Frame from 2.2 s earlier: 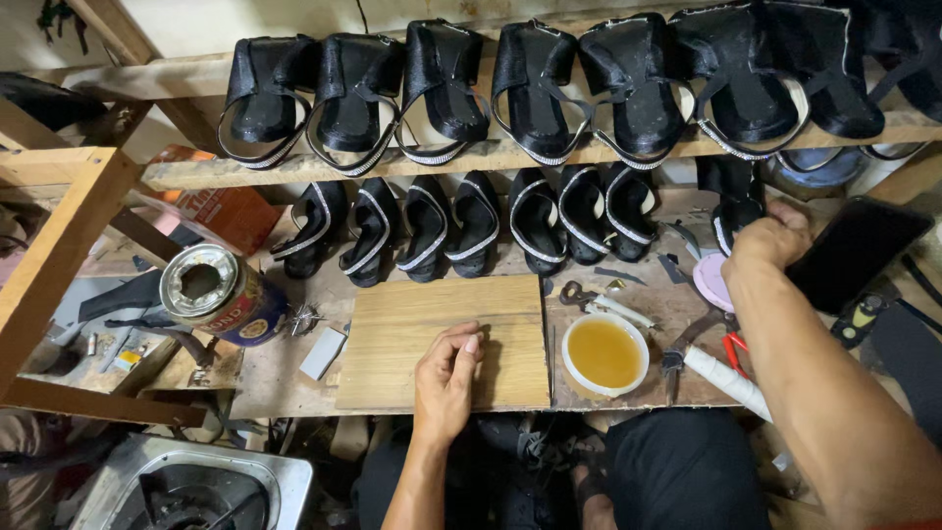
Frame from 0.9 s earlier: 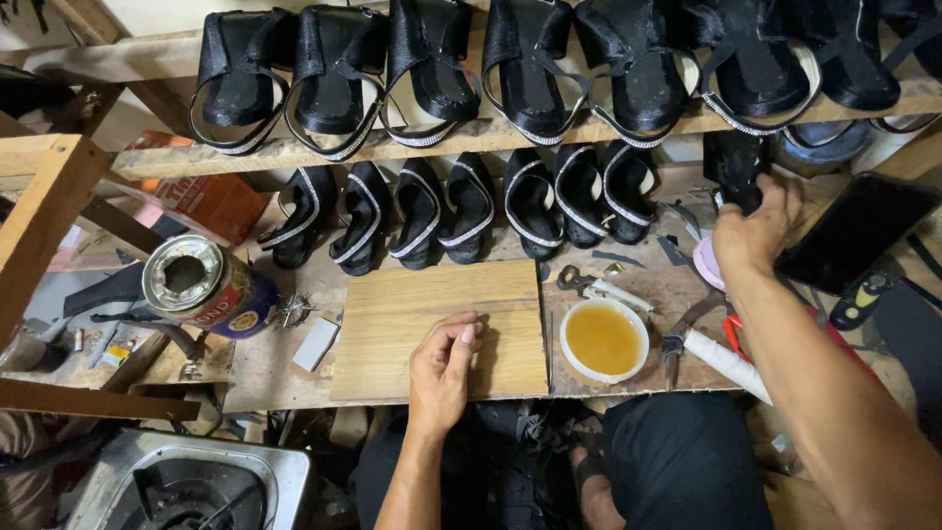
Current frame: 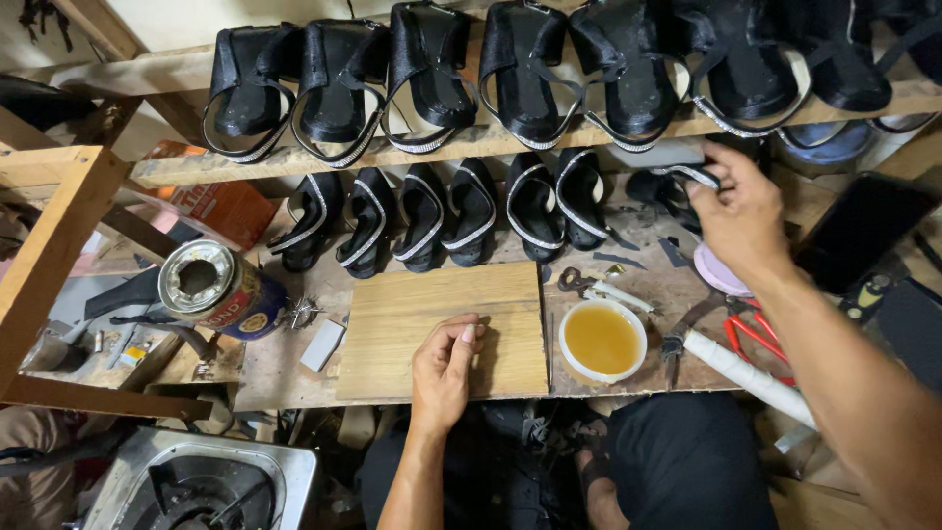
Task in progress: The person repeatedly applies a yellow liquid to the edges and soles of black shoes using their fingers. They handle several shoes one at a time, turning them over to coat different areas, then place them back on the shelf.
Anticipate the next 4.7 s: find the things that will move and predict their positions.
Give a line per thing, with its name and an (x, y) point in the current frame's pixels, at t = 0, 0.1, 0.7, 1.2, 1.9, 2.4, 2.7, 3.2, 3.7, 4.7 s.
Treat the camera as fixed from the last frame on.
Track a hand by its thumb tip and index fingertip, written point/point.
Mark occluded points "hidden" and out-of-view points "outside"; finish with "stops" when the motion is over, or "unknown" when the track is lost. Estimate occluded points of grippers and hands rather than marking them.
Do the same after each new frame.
black pointed shoe with rhinestone strap: (670, 191) (687, 216) outside outside outside outside outside outside outside outside
left hand: (468, 331)/(478, 334) (469, 342)/(479, 345) (476, 519)/(516, 464) outside outside/(401, 519) outside/(453, 503) outside/(464, 499) outside/(457, 514) outside outside
right hand: (688, 184)/(703, 144) (714, 201)/(730, 156) outside outside/(530, 518) outside/(577, 472) (581, 503)/(593, 469) outside outside outside outside

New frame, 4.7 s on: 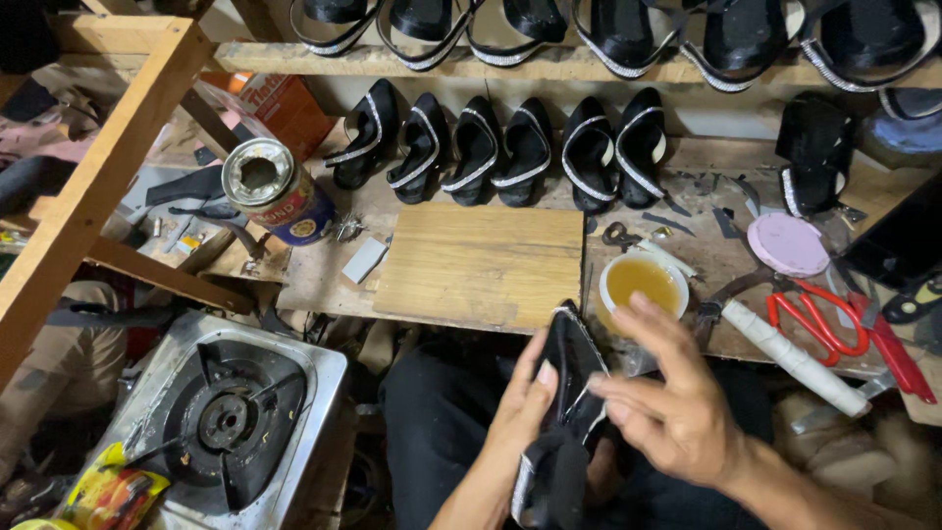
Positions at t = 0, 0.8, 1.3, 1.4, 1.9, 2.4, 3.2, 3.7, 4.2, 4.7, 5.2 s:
black pointed shoe with rhinestone strap: (565, 415) (568, 407) (562, 414) (563, 421) (563, 414) (565, 416) (589, 401) (587, 413) (593, 428) (589, 431) (514, 368)
left hand: (548, 370)/(556, 332) (544, 354)/(574, 325) (538, 368)/(571, 333) (545, 377)/(575, 338) (525, 388)/(558, 342) (526, 380)/(556, 338) (554, 378)/(584, 327) (556, 396)/(588, 338) (575, 426)/(588, 358) (559, 419)/(585, 356) (452, 364)/(489, 321)
right hand: (616, 403)/(600, 376) (626, 418)/(597, 370) (586, 433)/(560, 404) (597, 417)/(571, 386) (632, 375)/(611, 346) (667, 313)/(674, 310) (646, 410)/(613, 349) (602, 425)/(580, 374) (633, 378)/(613, 340) (614, 404)/(595, 367) (603, 447)/(586, 373)

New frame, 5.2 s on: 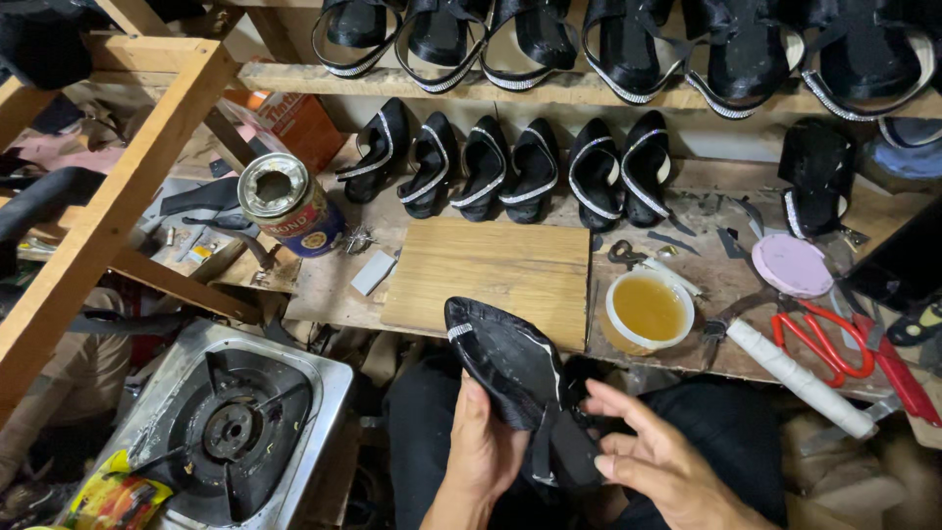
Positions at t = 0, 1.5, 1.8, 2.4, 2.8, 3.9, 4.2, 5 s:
black pointed shoe with rhinestone strap: (523, 386) (578, 402) (582, 413) (584, 437) (583, 448) (546, 420) (568, 408) (561, 416)
left hand: (466, 381)/(499, 341) (553, 367)/(578, 354) (555, 379)/(578, 359) (557, 402)/(582, 380) (561, 411)/(586, 396) (509, 377)/(563, 370) (538, 369)/(569, 349) (529, 367)/(566, 358)
right hand: (606, 463)/(590, 392) (601, 455)/(586, 393) (603, 427)/(588, 371) (607, 432)/(592, 372) (615, 444)/(594, 405) (655, 343)/(664, 336) (637, 416)/(614, 391) (633, 361)/(633, 330)

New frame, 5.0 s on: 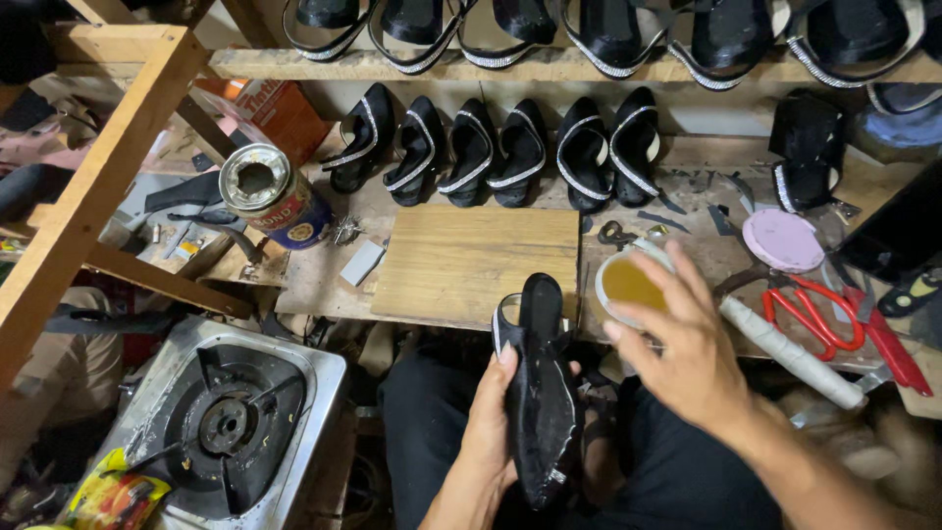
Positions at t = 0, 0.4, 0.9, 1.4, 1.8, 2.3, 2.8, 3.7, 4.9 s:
black pointed shoe with rhinestone strap: (540, 395) (535, 388) (558, 389) (549, 388) (530, 389) (540, 369) (538, 358) (542, 368) (536, 403)
left hand: (507, 348)/(545, 338) (495, 343)/(551, 350) (527, 341)/(573, 334) (517, 338)/(565, 344) (487, 338)/(547, 347) (501, 317)/(551, 322) (508, 308)/(556, 313) (507, 316)/(556, 323) (498, 366)/(533, 347)
right hand: (610, 338)/(611, 308) (644, 310)/(652, 311) (569, 437)/(544, 376) (558, 489)/(529, 456) (617, 346)/(640, 285) (611, 393)/(598, 374) (560, 456)/(531, 427) (560, 491)/(533, 469) (647, 322)/(660, 303)

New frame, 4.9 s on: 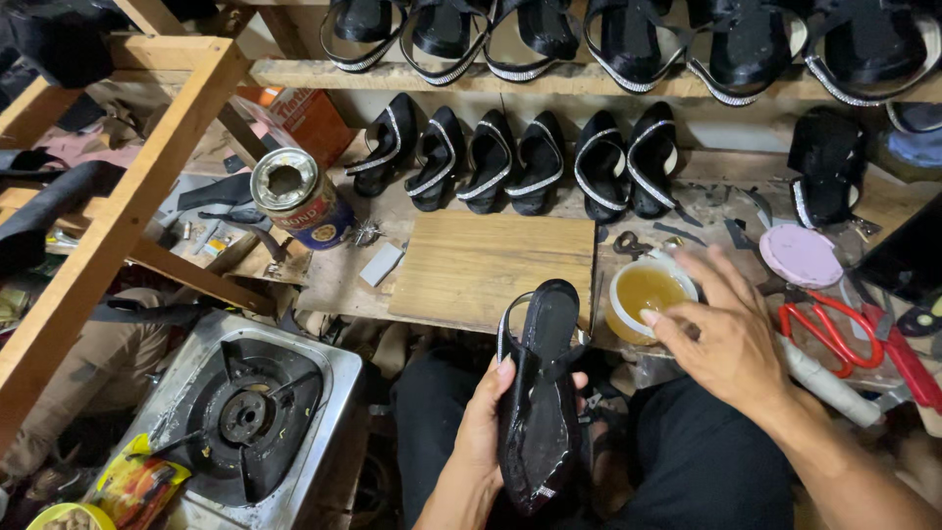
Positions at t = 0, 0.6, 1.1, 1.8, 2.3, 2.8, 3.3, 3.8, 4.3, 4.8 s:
black pointed shoe with rhinestone strap: (542, 397) (592, 367) (593, 353) (546, 305) (609, 394) (599, 381) (583, 350) (552, 319) (547, 313) (558, 310)
left hand: (507, 361)/(541, 345) (569, 326)/(593, 307) (575, 321)/(605, 306) (514, 306)/(529, 272) (474, 331)/(602, 377) (551, 391)/(577, 390) (538, 358)/(542, 369) (516, 332)/(524, 342) (510, 331)/(518, 341) (520, 330)/(531, 341)
right hand: (650, 326)/(664, 309) (615, 324)/(613, 259) (632, 295)/(621, 263) (620, 389)/(606, 322) (688, 314)/(664, 234) (665, 292)/(631, 229) (662, 251)/(654, 219) (635, 330)/(653, 280) (654, 303)/(664, 310) (575, 363)/(563, 314)

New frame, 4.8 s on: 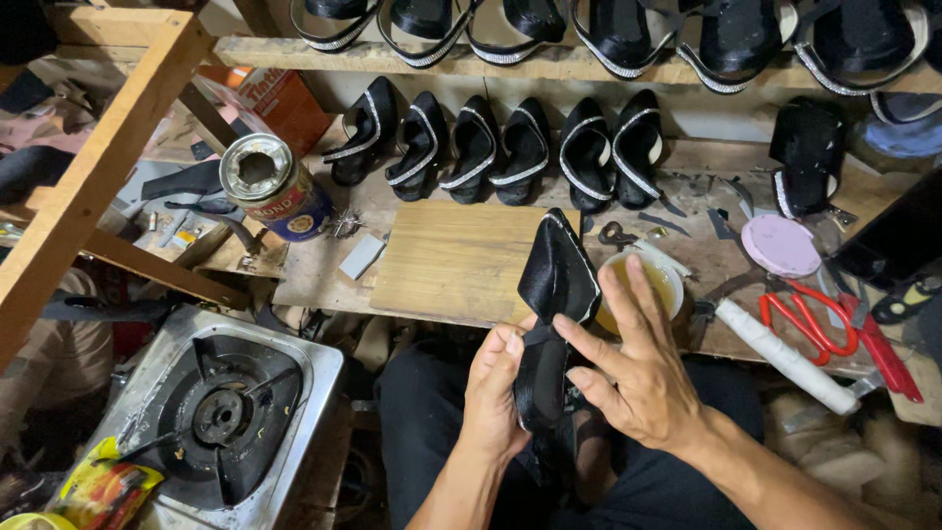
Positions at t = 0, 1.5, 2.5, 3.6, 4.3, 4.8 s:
black pointed shoe with rhinestone strap: (552, 317) (531, 313) (554, 309) (559, 315) (527, 319) (514, 330)
left hand: (513, 338)/(523, 348) (491, 333)/(499, 340) (510, 331)/(520, 335) (508, 323)/(524, 322) (482, 328)/(500, 329) (462, 348)/(478, 361)
right hand: (570, 373)/(558, 323) (627, 317)/(644, 277) (557, 373)/(542, 337) (537, 423)/(513, 395) (562, 381)/(555, 352) (629, 317)/(635, 315)

